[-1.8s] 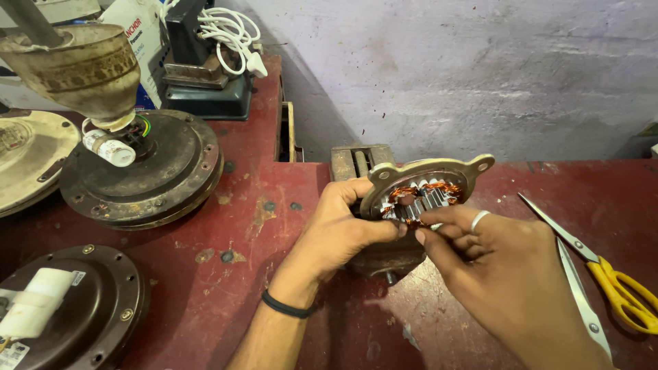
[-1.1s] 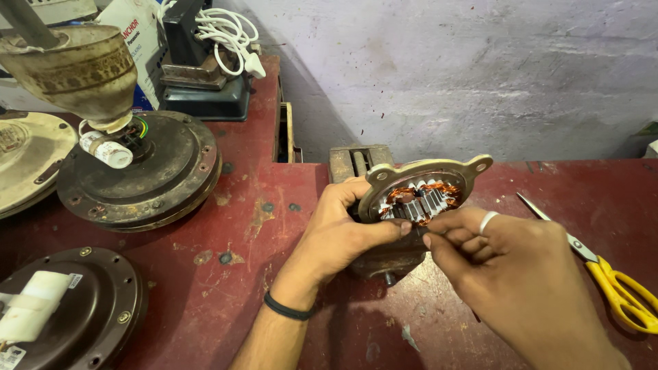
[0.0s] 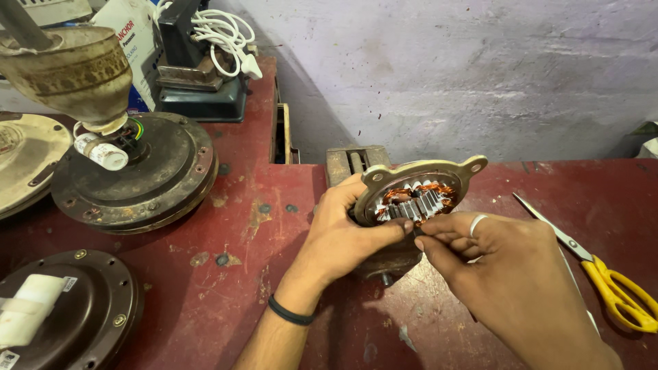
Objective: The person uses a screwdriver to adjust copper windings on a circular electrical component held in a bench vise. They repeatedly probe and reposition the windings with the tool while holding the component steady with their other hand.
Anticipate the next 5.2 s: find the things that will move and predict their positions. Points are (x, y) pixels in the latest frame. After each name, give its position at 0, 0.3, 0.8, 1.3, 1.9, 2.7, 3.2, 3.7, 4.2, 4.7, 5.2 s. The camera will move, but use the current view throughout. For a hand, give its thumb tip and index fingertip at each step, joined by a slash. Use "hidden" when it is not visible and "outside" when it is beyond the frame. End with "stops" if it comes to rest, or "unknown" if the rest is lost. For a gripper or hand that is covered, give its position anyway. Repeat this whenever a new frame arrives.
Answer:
left hand: (406, 227)/(405, 199) (405, 227)/(400, 182) (407, 228)/(404, 202) (406, 229)/(404, 202) (399, 228)/(398, 183) (404, 226)/(400, 187) (405, 227)/(402, 188) (405, 227)/(398, 182) (401, 224)/(402, 183) (408, 228)/(406, 192) (405, 226)/(404, 189)
right hand: (426, 243)/(427, 222) (418, 233)/(420, 217) (432, 253)/(436, 238) (426, 235)/(431, 218) (430, 245)/(437, 234) (419, 223)/(437, 170) (420, 226)/(435, 169) (416, 225)/(433, 172) (425, 224)/(441, 168) (424, 226)/(438, 171) (421, 222)/(437, 173)

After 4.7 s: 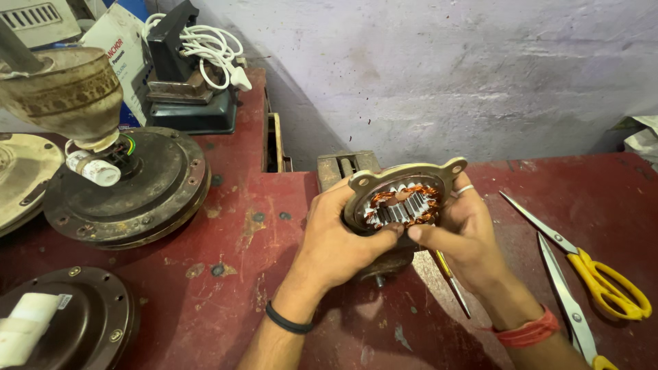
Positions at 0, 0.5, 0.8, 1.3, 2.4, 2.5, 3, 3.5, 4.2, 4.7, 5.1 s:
thin loose copper wire strand: hidden hidden hidden (430, 255) (440, 269) (439, 268) hidden hidden (417, 248) (423, 240) (419, 239)
left hand: (396, 230)/(393, 196) (393, 229)/(391, 193) (396, 229)/(393, 194) (395, 231)/(393, 198) (392, 229)/(394, 201) (393, 231)/(395, 202) (394, 229)/(395, 201) (394, 229)/(396, 202) (412, 234)/(397, 203) (398, 229)/(393, 199) (400, 233)/(397, 203)
right hand: (413, 228)/(423, 174) (409, 224)/(423, 176) (413, 250)/(424, 206) (438, 283)/(459, 293) (512, 336)/(482, 336) (519, 330)/(485, 333) outside/(549, 332) (511, 283)/(518, 256) (425, 260)/(425, 249) (440, 253)/(433, 251) (428, 213)/(435, 205)

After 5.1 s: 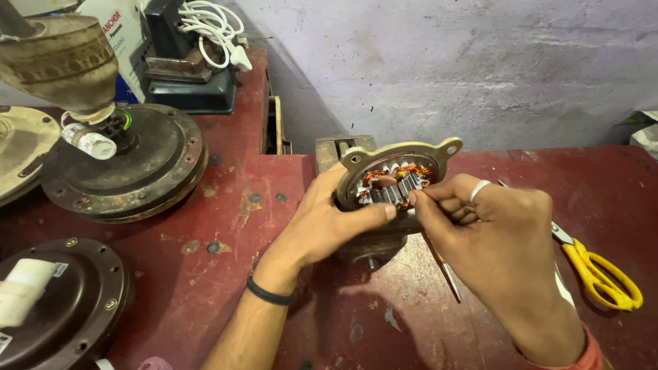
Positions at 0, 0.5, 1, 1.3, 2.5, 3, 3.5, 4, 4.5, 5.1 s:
left hand: (389, 213)/(389, 184) (389, 211)/(384, 179) (386, 212)/(380, 171) (367, 210)/(377, 168) (372, 215)/(379, 190) (366, 212)/(376, 192) (367, 215)/(375, 190) (384, 217)/(379, 198) (381, 212)/(377, 180) (381, 211)/(378, 182)
right hand: (418, 194)/(425, 186) (397, 196)/(407, 187) (415, 230)/(414, 217) (415, 209)/(418, 191) (386, 215)/(396, 201) (384, 220)/(385, 201) (393, 226)/(391, 206) (396, 227)/(399, 215) (420, 223)/(422, 218) (413, 217)/(427, 238)

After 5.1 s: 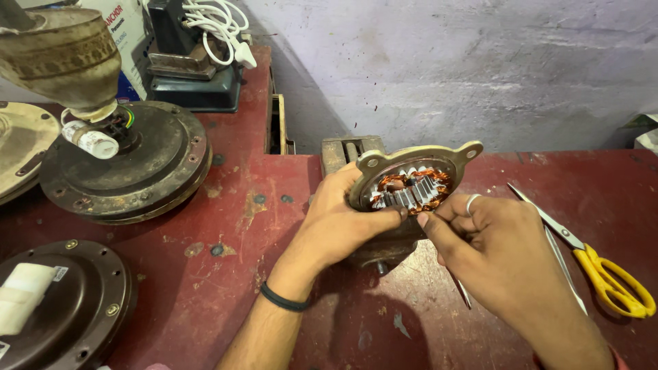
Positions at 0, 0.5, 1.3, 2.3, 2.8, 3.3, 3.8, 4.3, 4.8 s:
thin loose copper wire strand: (417, 215) (435, 229) (421, 228) (417, 215) (423, 217) (420, 229) hidden hidden hidden
right hand: (429, 221)/(444, 242) (444, 245)/(490, 260) (432, 250)/(447, 255) (432, 228)/(424, 217) (442, 231)/(436, 215) (433, 248)/(433, 242) (415, 222)/(417, 161) (417, 218)/(418, 162) (421, 217)/(429, 166)

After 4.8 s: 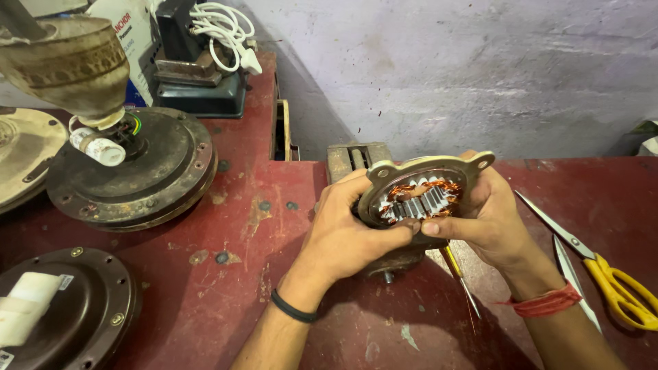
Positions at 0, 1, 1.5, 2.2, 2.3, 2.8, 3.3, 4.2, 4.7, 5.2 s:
left hand: (410, 227)/(405, 182) (411, 226)/(405, 181) (409, 224)/(405, 182) (422, 225)/(405, 172) (421, 226)/(408, 185) (422, 225)/(409, 189) (425, 221)/(405, 184) (432, 219)/(411, 175) (427, 220)/(408, 177) (423, 225)/(408, 180)
right hand: (427, 225)/(435, 174) (421, 222)/(425, 168) (424, 223)/(434, 168) (429, 233)/(444, 195) (430, 243)/(448, 220) (470, 335)/(462, 331) (462, 351)/(457, 349) outside (476, 272)/(494, 263) (460, 298)/(450, 291)

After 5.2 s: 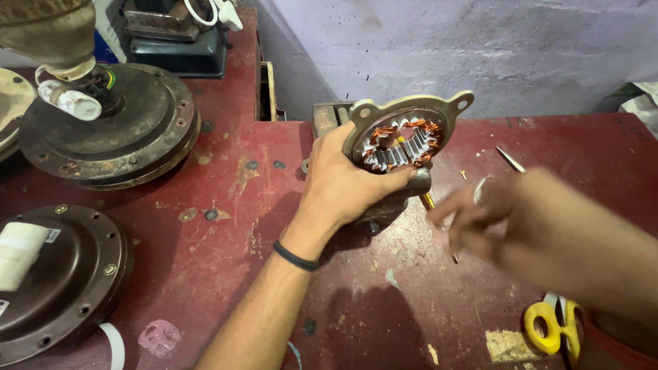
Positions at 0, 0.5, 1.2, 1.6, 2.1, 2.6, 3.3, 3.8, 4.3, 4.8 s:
thin loose copper wire strand: (413, 197) (405, 204) (413, 152) (420, 178) (416, 157) (414, 147) hidden hidden (422, 180) (420, 179)
left hand: (412, 172)/(397, 129) (407, 173)/(395, 134) (399, 168)/(393, 141) (391, 162)/(386, 132) (383, 167)/(392, 132) (382, 168)/(395, 151) (382, 167)/(389, 152) (400, 171)/(397, 139) (400, 175)/(397, 136) (398, 178)/(393, 138)
right hand: (444, 241)/(435, 236) (415, 249)/(420, 247) (421, 149)/(430, 137) (428, 191)/(433, 179) (429, 153)/(431, 140) (424, 147)/(428, 140) (406, 185)/(410, 165) (413, 192)/(414, 174) (433, 192)/(435, 198) (432, 188)/(433, 192)

